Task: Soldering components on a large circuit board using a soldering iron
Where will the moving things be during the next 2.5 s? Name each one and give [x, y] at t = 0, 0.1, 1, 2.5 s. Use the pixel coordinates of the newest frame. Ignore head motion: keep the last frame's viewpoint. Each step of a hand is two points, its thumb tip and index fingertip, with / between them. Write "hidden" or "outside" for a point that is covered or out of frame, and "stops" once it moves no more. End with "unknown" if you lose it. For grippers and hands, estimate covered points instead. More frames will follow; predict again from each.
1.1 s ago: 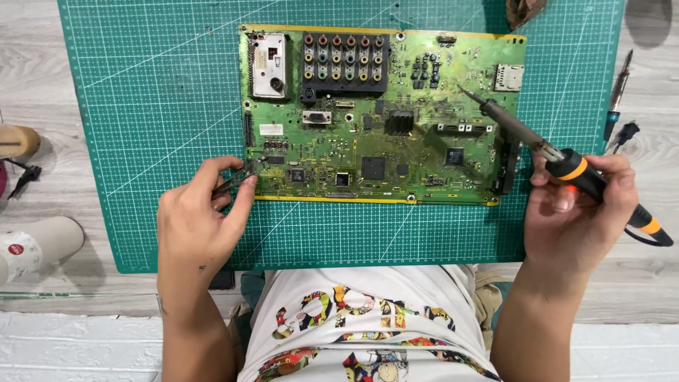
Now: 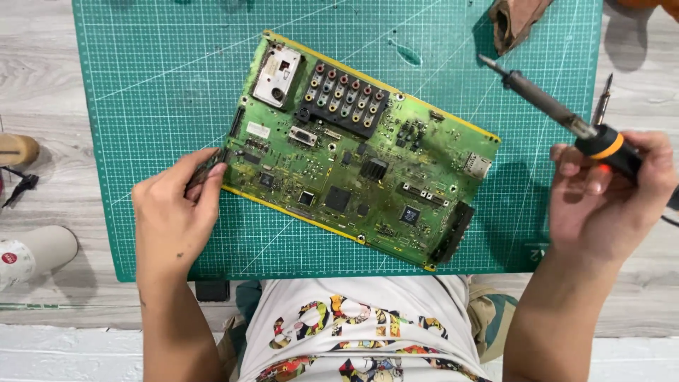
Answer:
large green circuit board with yellow edges: [359, 152] [361, 148] [365, 138] [370, 154]
black and orange soldering iron: [594, 138] [600, 118] [532, 38] [582, 31]
metal tweezers: [207, 168] [209, 158] [213, 64] [189, 75]
left hand: [220, 168]/[218, 154] [220, 157]/[219, 143] [226, 68]/[222, 36] [147, 240]/[131, 232]
right hand: [660, 158]/[632, 146] [667, 136]/[637, 122] [594, 13]/[564, 25] [601, 109]/[554, 107]

